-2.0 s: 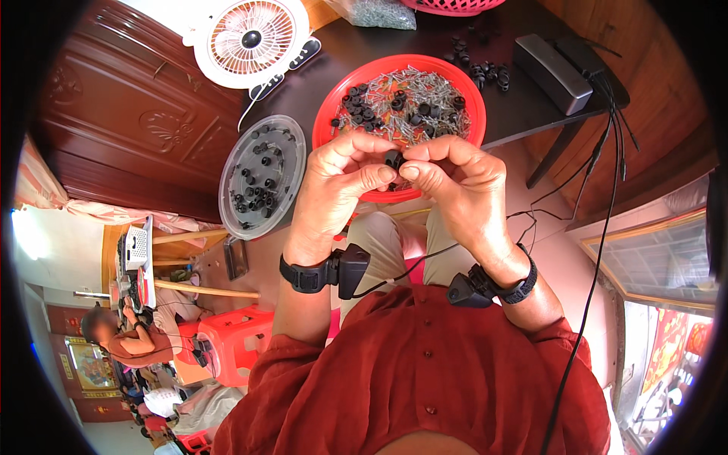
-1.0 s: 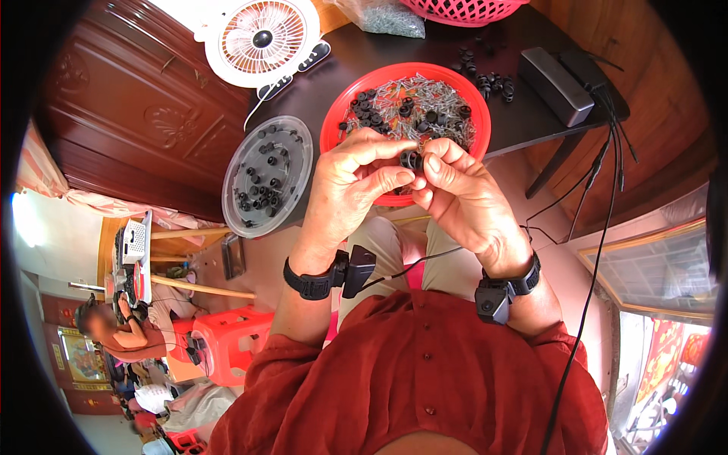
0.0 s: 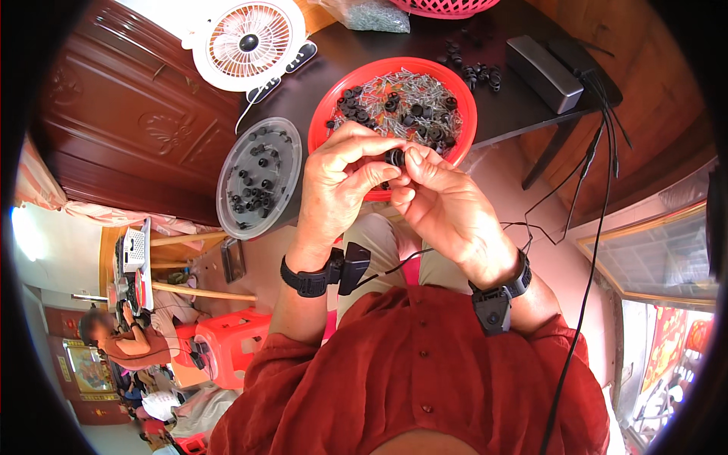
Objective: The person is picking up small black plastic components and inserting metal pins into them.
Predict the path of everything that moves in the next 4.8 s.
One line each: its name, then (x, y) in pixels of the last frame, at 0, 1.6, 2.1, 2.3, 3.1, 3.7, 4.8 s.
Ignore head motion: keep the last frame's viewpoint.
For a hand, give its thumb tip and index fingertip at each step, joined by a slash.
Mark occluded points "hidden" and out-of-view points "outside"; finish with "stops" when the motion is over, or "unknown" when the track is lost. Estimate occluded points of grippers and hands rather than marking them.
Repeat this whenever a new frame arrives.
black plastic cap: (395, 158) (392, 154) (397, 163) (398, 168) (398, 166) (399, 167) (405, 175)
left hand: (395, 170)/(398, 140) (393, 169)/(393, 144) (391, 168)/(399, 147) (396, 175)/(403, 153) (402, 178)/(394, 155) (404, 177)/(400, 154) (406, 185)/(396, 166)
right hand: (417, 151)/(410, 146) (413, 155)/(410, 148) (414, 157)/(412, 151) (412, 164)/(414, 156) (417, 164)/(416, 148) (413, 166)/(415, 152) (417, 170)/(420, 155)

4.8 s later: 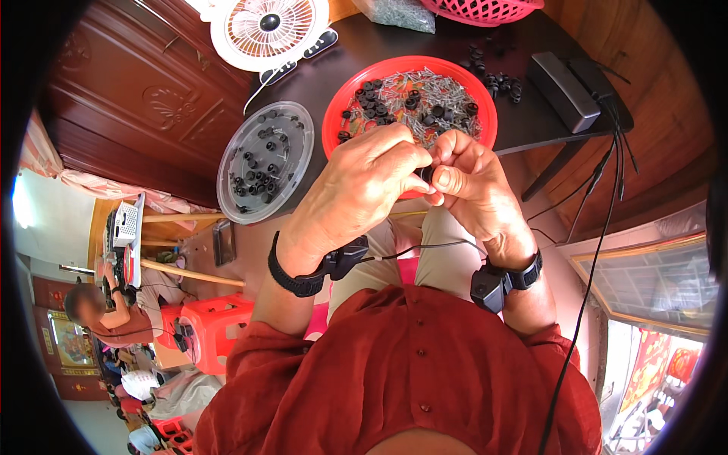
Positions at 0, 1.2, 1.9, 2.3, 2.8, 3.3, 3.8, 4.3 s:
black plastic cap: (425, 174) (417, 173) (418, 171) (418, 173) (420, 174) (422, 176) (398, 243) hidden
left hand: (425, 185)/(419, 164) (412, 181)/(416, 159) (418, 180)/(422, 158) (418, 176)/(423, 160) (420, 177)/(424, 165) (426, 183)/(408, 172) (398, 252)/(401, 237) (373, 190)/(376, 191)
right hand: (438, 171)/(441, 156) (434, 171)/(436, 154) (435, 171)/(437, 152) (428, 174)/(434, 155) (428, 170)/(433, 154) (435, 175)/(443, 161) (472, 138)/(452, 130) (450, 156)/(447, 152)

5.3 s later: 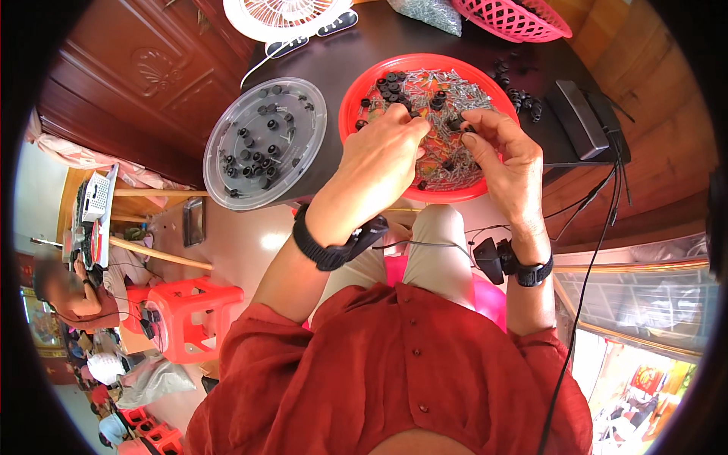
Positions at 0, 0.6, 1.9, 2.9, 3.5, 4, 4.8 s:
black plastic disc: (466, 129) (491, 141) (456, 164) (457, 166) (456, 167) (445, 164) (471, 150)
metal pin: hidden (416, 128) (460, 150) (456, 158) (455, 160) (444, 156) (462, 142)
left hand: (415, 148)/(420, 129) (409, 136)/(411, 132) (454, 155)/(457, 141) (446, 165)/(455, 149) (444, 165)/(448, 152) (436, 160)/(440, 148) (407, 132)/(401, 106)
right hand: (468, 139)/(469, 123) (499, 140)/(489, 131) (454, 174)/(460, 153) (450, 176)/(462, 159) (451, 175)/(466, 162) (450, 172)/(451, 153) (481, 154)/(478, 139)

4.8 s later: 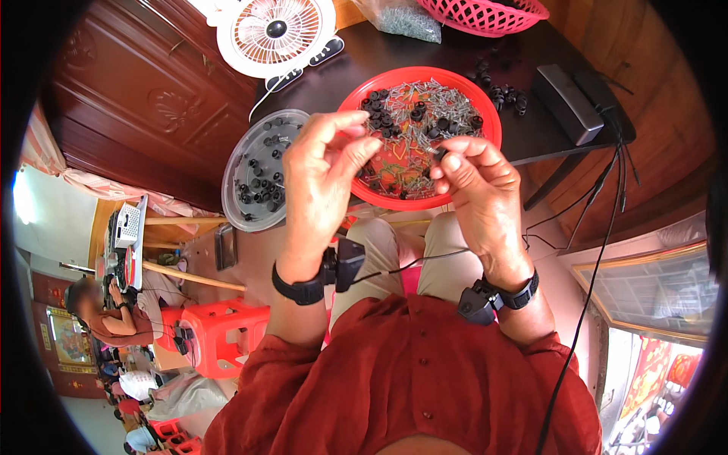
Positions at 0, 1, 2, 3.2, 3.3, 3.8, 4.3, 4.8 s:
black plastic disc: (440, 155) (445, 155) (424, 168) (419, 175) (419, 176) (420, 174) (416, 185) (416, 187)
metal pin: (430, 149) (438, 149) (416, 165) hidden hidden hidden hidden hidden
black plastic cap: hidden hidden (404, 164) (408, 172) (407, 173) (411, 170) (409, 182) (408, 183)
left hand: (379, 147)/(370, 125) (364, 174)/(354, 164) (391, 166)/(398, 147) (407, 184)/(396, 140) (407, 184)/(392, 131) (406, 179)/(394, 133) (404, 188)/(398, 149) (407, 192)/(399, 155)
right hand: (451, 157)/(446, 143) (456, 154)/(451, 145) (428, 175)/(431, 160) (428, 176)/(428, 167) (431, 173)/(432, 167) (433, 174)/(432, 168) (428, 182)/(429, 176) (420, 186)/(425, 174)

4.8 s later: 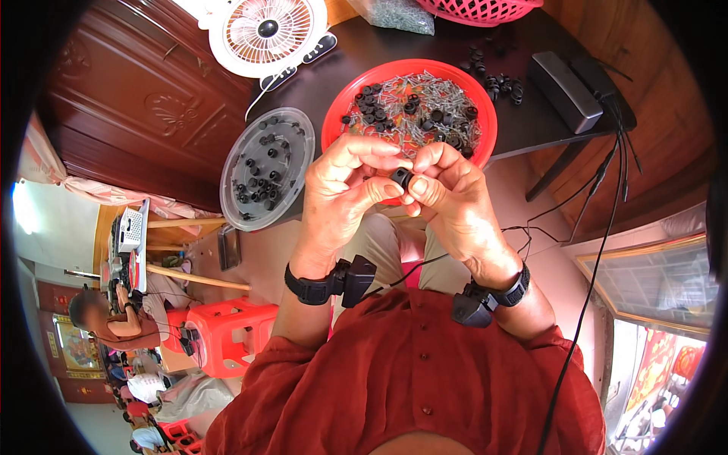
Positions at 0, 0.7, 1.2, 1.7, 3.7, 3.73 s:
black plastic disc: (408, 181) (406, 180) (409, 188) (419, 195) (397, 182) (397, 182)
black plastic cap: (400, 177) (398, 177) (403, 182) (414, 189) (387, 181) (387, 181)
left hand: (399, 186)/(389, 149) (397, 189)/(383, 150) (402, 191)/(394, 155) (415, 204)/(412, 167) (388, 192)/(382, 166) (389, 192)/(382, 167)
right hand: (412, 180)/(417, 167) (419, 178)/(405, 163) (414, 194)/(390, 182) (415, 206)/(419, 203) (407, 194)/(405, 179) (407, 194)/(403, 177)

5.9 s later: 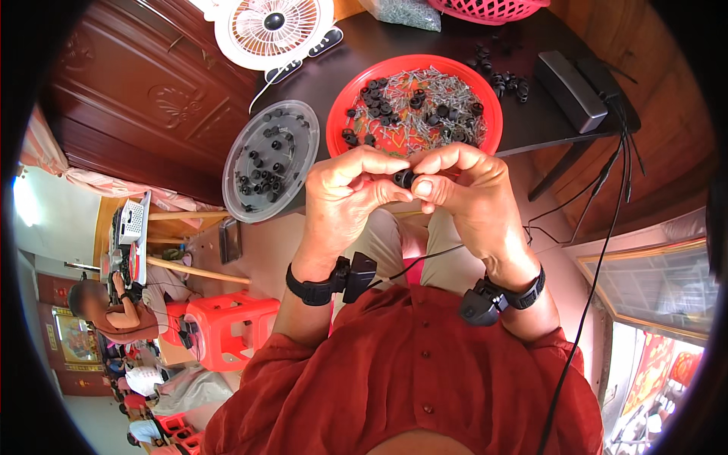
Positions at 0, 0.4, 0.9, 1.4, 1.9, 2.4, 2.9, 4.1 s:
black plastic cap: (403, 179) (407, 182) (402, 180) (408, 183) (407, 179) (414, 274) hidden hidden
left hand: (405, 188)/(400, 164) (410, 192)/(408, 164) (411, 193)/(404, 168) (420, 199)/(408, 171) (402, 184)/(398, 169) (323, 194)/(338, 204) (415, 265)/(418, 263) (383, 199)/(379, 187)
right hand: (419, 180)/(419, 171) (426, 181)/(427, 176) (422, 179)/(419, 164) (425, 181)/(422, 166) (440, 157)/(420, 146) (483, 128)/(457, 116) (480, 162)/(457, 152) (445, 167)/(435, 157)

